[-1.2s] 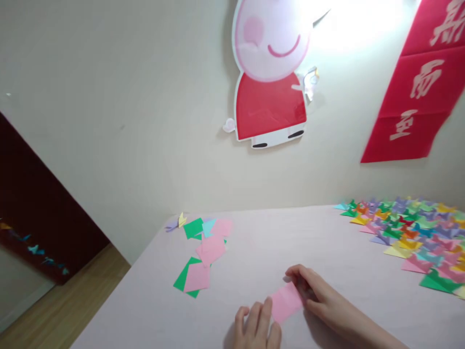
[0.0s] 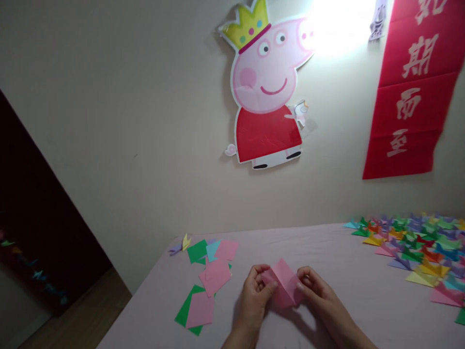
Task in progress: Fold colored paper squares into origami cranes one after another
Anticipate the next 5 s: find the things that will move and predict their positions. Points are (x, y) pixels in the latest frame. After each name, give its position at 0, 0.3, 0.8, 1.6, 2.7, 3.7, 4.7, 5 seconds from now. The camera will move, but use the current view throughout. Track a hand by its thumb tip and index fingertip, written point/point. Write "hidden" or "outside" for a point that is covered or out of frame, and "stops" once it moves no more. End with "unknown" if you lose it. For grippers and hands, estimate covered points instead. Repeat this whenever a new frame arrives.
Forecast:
pink origami paper: (282, 284) (281, 287) (283, 283) (279, 295) (289, 298) (285, 282) (296, 289) (291, 286)
left hand: (279, 283)/(269, 269) (273, 277)/(265, 265) (285, 290)/(266, 259) (275, 281)/(271, 266) (283, 287)/(283, 294) (290, 291)/(292, 300) (284, 292)/(290, 297) (286, 291)/(290, 300)
right hand: (297, 284)/(298, 286) (291, 294)/(284, 275) (296, 288)/(292, 287) (292, 293)/(288, 292) (292, 292)/(290, 291) (297, 291)/(300, 297) (293, 295)/(289, 291) (293, 291)/(297, 297)

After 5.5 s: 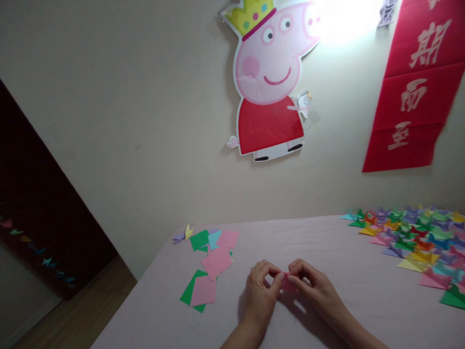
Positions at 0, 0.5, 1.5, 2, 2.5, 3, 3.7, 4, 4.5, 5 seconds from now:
pink origami paper: (288, 282) (283, 277) (283, 271) (285, 272) (284, 271) (286, 271) (289, 283) (285, 278) (290, 276) (285, 270)
left hand: (281, 275)/(282, 283) (287, 282)/(285, 278) (285, 277)/(283, 279) (285, 280)/(286, 281) (285, 278)/(286, 281) (285, 276)/(285, 284) (286, 278)/(285, 287) (281, 274)/(283, 286) (278, 279)/(284, 263) (276, 276)/(279, 274)
right hand: (288, 275)/(295, 283) (288, 274)/(290, 279) (291, 271)/(288, 273) (291, 275)/(288, 270) (288, 275)/(285, 279) (287, 275)/(287, 281) (287, 274)/(289, 286) (286, 274)/(291, 289) (292, 267)/(308, 286) (294, 273)/(294, 271)

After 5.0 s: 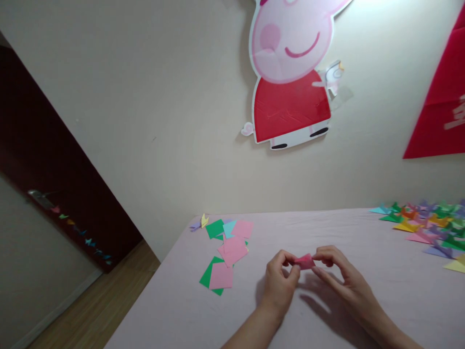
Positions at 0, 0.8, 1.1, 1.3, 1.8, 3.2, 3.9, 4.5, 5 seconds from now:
left hand: (295, 268)/(299, 266) (302, 271)/(303, 271) (302, 269)/(304, 272) (300, 270)/(304, 260) (301, 268)/(307, 271) (309, 273)/(305, 262) (304, 268)/(305, 272) (302, 267)/(304, 272) (309, 269)/(306, 272)
right hand: (316, 266)/(316, 264) (314, 271)/(309, 272) (313, 271)/(313, 275) (312, 270)/(310, 273) (313, 270)/(312, 274) (312, 266)/(311, 273) (314, 268)/(309, 270) stops

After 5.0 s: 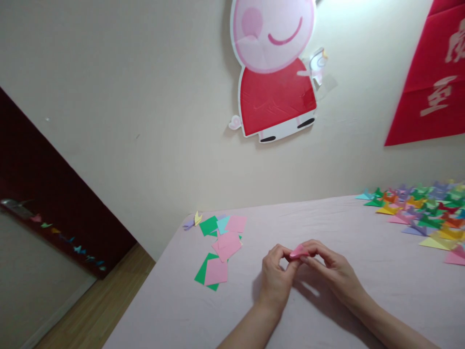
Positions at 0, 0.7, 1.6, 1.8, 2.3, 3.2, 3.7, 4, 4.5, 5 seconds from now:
pink origami paper: (298, 253) (299, 258) (298, 266) (295, 267) (286, 259) (296, 262) (302, 269) (304, 274) (302, 271) (305, 277)
left hand: (299, 257)/(297, 261) (295, 253)/(295, 264) (298, 254)/(296, 259) (296, 253)/(293, 265) (283, 242)/(281, 257) (295, 253)/(293, 257) (290, 266)/(297, 268) (294, 284)/(301, 276) (293, 271)/(299, 279) (294, 280)/(307, 278)
right hand: (302, 256)/(298, 259) (303, 252)/(302, 247) (297, 260)/(307, 276) (295, 262)/(305, 279) (298, 255)/(297, 267) (298, 256)/(300, 268) (312, 259)/(305, 260) (326, 273)/(316, 269) (317, 280)/(302, 274) (313, 282)/(303, 278)

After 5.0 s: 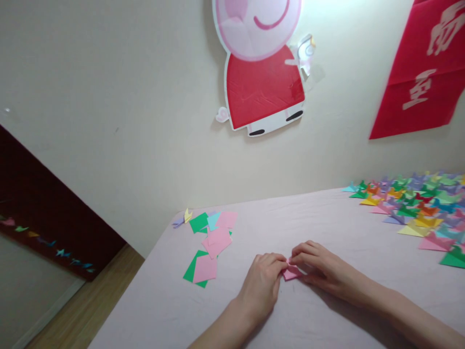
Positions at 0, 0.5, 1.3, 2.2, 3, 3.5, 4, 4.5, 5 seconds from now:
left hand: (281, 273)/(294, 271) (282, 293)/(292, 279) (279, 280)/(289, 277) (279, 278)/(285, 281) (285, 281)/(289, 278) (289, 288)/(288, 279) (316, 312)/(298, 273) (284, 288)/(289, 279) (293, 285)/(290, 280)
right hand: (299, 274)/(289, 271) (304, 279)/(297, 275) (296, 272)/(292, 277) (291, 265)/(296, 272) (292, 264)/(292, 267) (303, 270)/(290, 260) (301, 263)/(300, 270) (297, 272)/(293, 276) (297, 271)/(295, 279)

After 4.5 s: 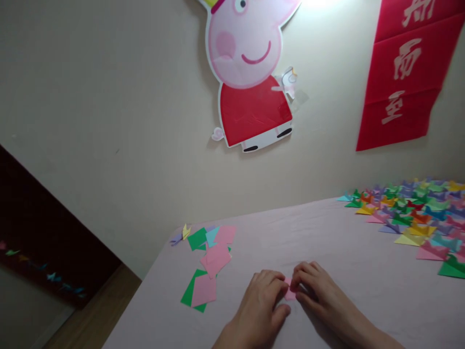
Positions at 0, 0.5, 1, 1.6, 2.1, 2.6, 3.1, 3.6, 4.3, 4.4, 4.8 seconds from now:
left hand: (286, 308)/(290, 298) (295, 305)/(292, 299) (289, 295)/(295, 301) (291, 299)/(294, 301) (287, 296)/(294, 301) (290, 304)/(292, 298) (287, 302)/(293, 300) (288, 289)/(294, 296) (282, 290)/(287, 293) stops

